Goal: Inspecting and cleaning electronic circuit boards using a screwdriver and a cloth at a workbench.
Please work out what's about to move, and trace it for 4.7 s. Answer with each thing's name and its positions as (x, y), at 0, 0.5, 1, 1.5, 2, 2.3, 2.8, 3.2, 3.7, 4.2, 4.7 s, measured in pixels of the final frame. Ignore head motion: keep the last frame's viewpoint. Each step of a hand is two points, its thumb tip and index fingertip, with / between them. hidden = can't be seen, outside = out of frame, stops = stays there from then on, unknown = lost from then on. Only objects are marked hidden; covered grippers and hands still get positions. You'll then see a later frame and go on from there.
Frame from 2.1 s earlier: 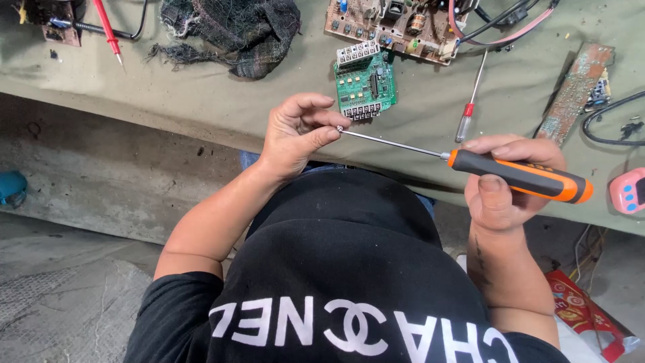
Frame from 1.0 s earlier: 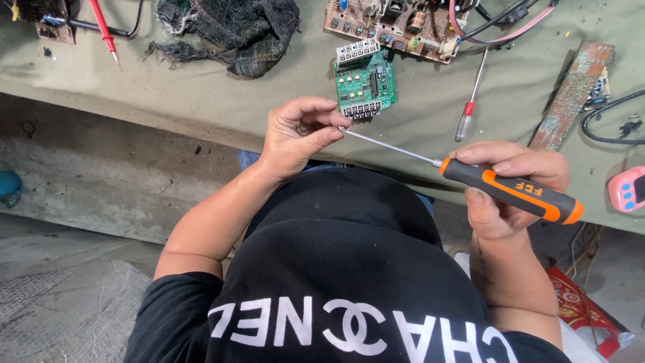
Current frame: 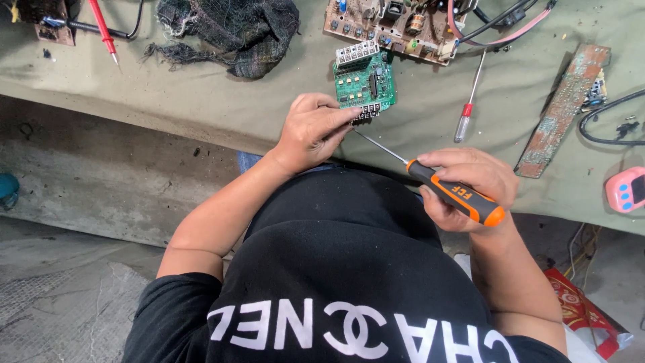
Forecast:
orange and black screwdriver: (427, 175) (427, 171) (423, 170) (420, 171) (410, 177) (405, 175) (412, 172) (419, 166) (439, 166) (437, 165) (431, 165)
right hand: (421, 181)/(439, 178) (421, 177)/(441, 174) (415, 177)/(436, 173) (413, 180)/(432, 176) (404, 189)/(417, 183) (400, 187)/(411, 180) (404, 183)/(416, 173) (412, 177)/(427, 167) (430, 172)/(447, 166) (428, 171)/(446, 164) (424, 172)/(445, 163)

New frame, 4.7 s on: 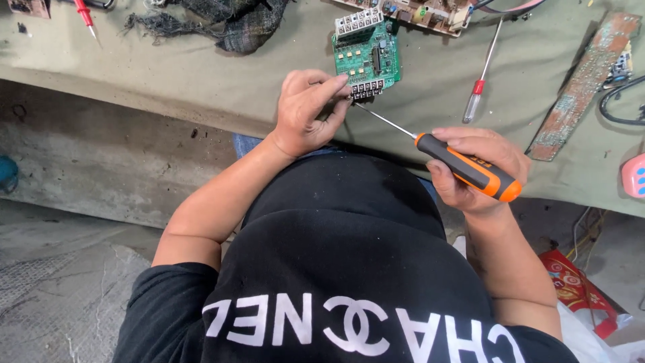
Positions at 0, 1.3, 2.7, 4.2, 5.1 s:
orange and black screwdriver: (436, 149) (418, 164) (426, 158) (423, 156) (420, 153)
left hand: (345, 94)/(348, 80) (345, 98)/(356, 84) (345, 100)/(357, 92) (347, 117)/(366, 101) (350, 97)/(348, 62)
right hand: (429, 158)/(452, 147) (412, 176)/(427, 170) (420, 167)/(439, 160) (415, 164)/(434, 156) (410, 161)/(429, 155)

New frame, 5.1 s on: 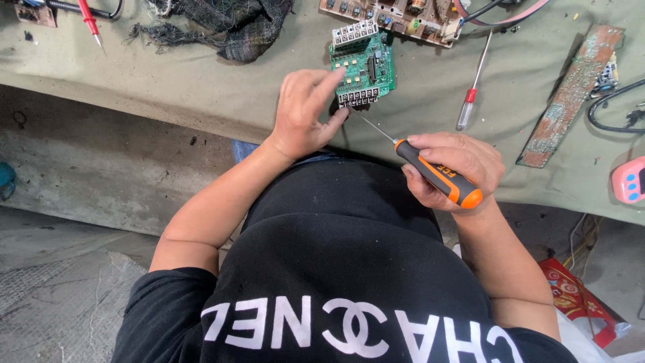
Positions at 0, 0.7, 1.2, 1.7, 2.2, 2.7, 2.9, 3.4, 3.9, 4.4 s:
left hand: (347, 105)/(345, 71) (348, 104)/(346, 79) (346, 105)/(345, 85) (345, 104)/(344, 86) (344, 105)/(344, 89) stops

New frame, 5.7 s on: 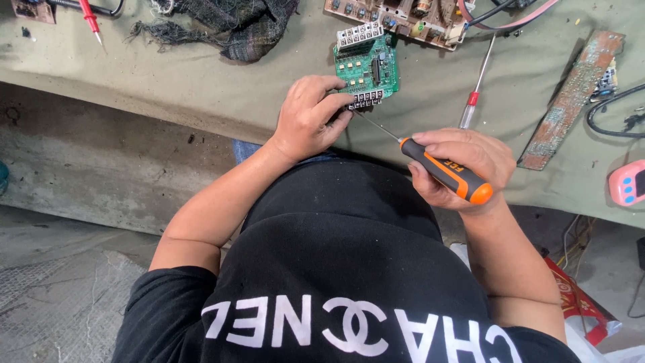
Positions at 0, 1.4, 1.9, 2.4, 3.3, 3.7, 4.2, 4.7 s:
orange and black screwdriver: (419, 154) (386, 101) (389, 103) (383, 99) (396, 134) (402, 158) (400, 171) (398, 172)
right hand: (411, 158)/(429, 154) (364, 96)/(394, 83) (368, 97)/(400, 83) (365, 96)/(390, 85) (383, 133)/(401, 122) (389, 162)/(406, 156) (390, 176)/(406, 171) (388, 174)/(407, 172)

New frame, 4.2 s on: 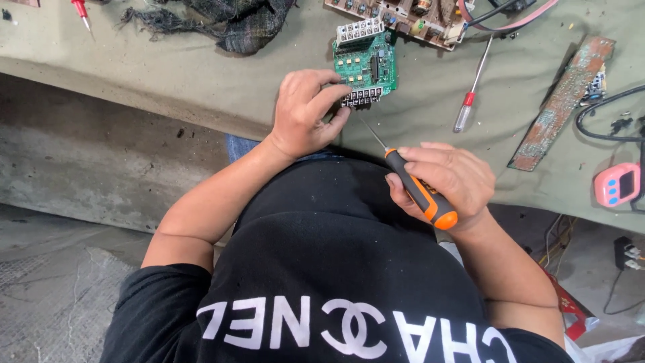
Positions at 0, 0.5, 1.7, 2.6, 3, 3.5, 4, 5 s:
orange and black screwdriver: (400, 168) (398, 169) (402, 113) (410, 136) (407, 117) (399, 125) (401, 127) (409, 91)
left hand: (347, 101)/(348, 90) (347, 102)/(348, 88) (348, 104)/(349, 89) (345, 105)/(350, 89) (344, 106)/(350, 89) (364, 112)/(364, 109) (362, 102)/(365, 104) (351, 108)/(349, 87)
right hand: (391, 174)/(406, 168) (388, 171)/(407, 169) (384, 104)/(416, 111) (398, 126)/(417, 127) (378, 96)/(419, 116) (372, 107)/(401, 121) (395, 153)/(392, 111) (380, 83)/(391, 74)

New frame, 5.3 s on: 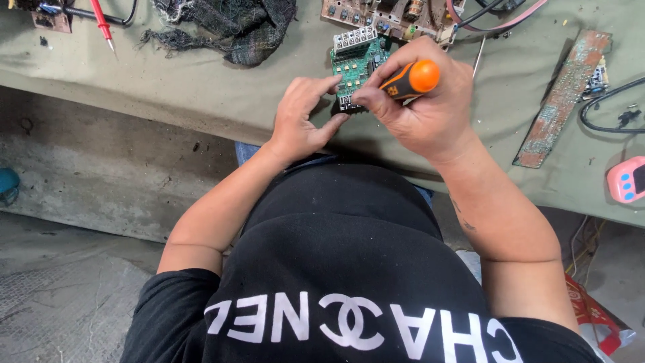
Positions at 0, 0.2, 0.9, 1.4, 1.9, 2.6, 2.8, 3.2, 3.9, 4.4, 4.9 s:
orange and black screwdriver: (392, 87) (386, 93) (400, 106) (414, 132) (418, 134) (412, 128) (411, 128) (404, 119) (397, 116) (385, 111) (381, 104)
left hand: (348, 114)/(340, 78) (338, 106)/(340, 87) (345, 114)/(345, 91) stops
right hand: (353, 90)/(377, 80) (347, 101)/(375, 85) (365, 110)/(400, 91) (410, 135)/(429, 131) (415, 138)/(432, 134) (406, 134)/(424, 130) (405, 132)/(424, 131) (380, 111)/(403, 116) (368, 101)/(392, 109) (337, 122)/(388, 99) (330, 119)/(383, 93)

